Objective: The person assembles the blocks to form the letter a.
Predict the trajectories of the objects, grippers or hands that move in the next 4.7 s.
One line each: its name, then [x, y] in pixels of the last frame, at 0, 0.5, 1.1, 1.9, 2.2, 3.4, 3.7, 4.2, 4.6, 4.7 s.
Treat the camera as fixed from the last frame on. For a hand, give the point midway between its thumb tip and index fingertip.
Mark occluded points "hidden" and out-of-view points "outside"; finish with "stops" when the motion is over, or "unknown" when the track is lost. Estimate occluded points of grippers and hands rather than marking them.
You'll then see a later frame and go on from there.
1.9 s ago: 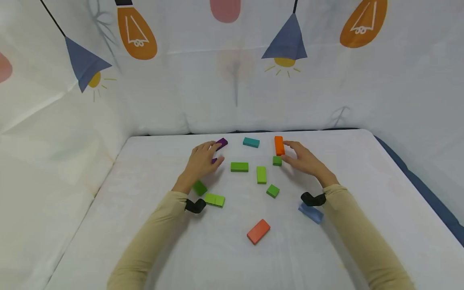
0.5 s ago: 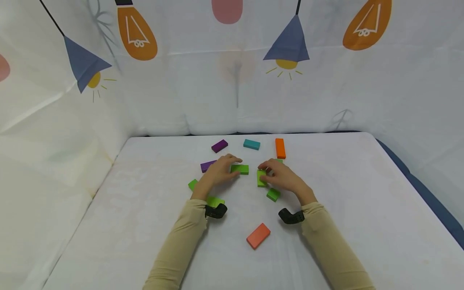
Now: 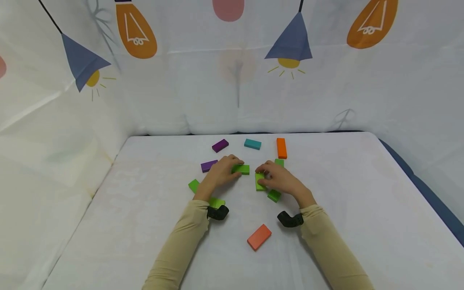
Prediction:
small green square block: [279, 162] [279, 162] [279, 163] [279, 164] [279, 164] [274, 165] [271, 165] [267, 165] stops
right hand: [258, 179] [262, 173] [279, 162] [280, 165] [280, 166] [275, 165] [273, 165] [268, 165] stops

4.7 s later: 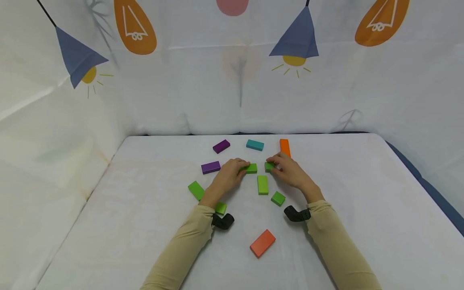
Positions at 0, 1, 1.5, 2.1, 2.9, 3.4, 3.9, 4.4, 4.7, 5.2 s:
bright orange block: [285, 147] [285, 147] [285, 147] [285, 147] [285, 147] [284, 148] [284, 148] [278, 150] [274, 151] [269, 151]
right hand: [270, 167] [266, 169] [265, 169] [265, 169] [279, 154] [287, 145] [287, 146] [282, 148] [278, 149] [273, 148]

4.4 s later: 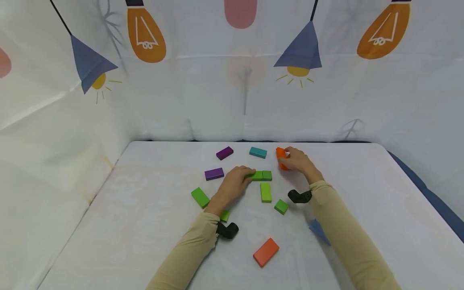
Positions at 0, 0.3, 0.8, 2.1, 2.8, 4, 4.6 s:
bright orange block: [282, 157] [278, 158] [273, 158] [264, 157] stops
right hand: [286, 156] [281, 156] [277, 156] [268, 155] stops

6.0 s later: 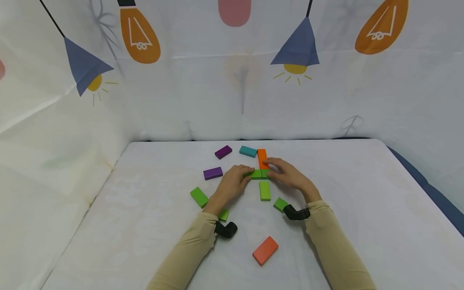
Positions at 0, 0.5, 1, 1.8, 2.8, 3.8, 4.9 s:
left hand: [253, 175] [253, 175] [253, 174] [254, 173] [220, 169] [219, 173] [221, 173]

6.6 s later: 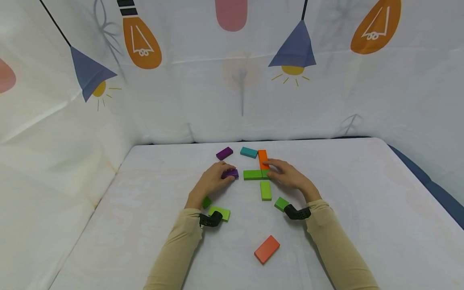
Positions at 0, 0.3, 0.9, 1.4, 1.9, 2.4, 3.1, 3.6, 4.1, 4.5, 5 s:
left hand: [235, 175] [236, 175] [239, 176] [240, 177] [240, 176] [241, 176] [243, 174] [238, 166] [242, 163] [247, 156] [251, 153]

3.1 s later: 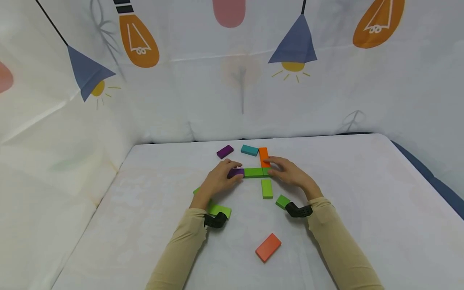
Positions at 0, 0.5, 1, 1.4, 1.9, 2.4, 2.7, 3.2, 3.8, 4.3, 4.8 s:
left hand: [242, 173] [237, 165] [242, 161] [247, 155] [251, 151] [255, 150] stops

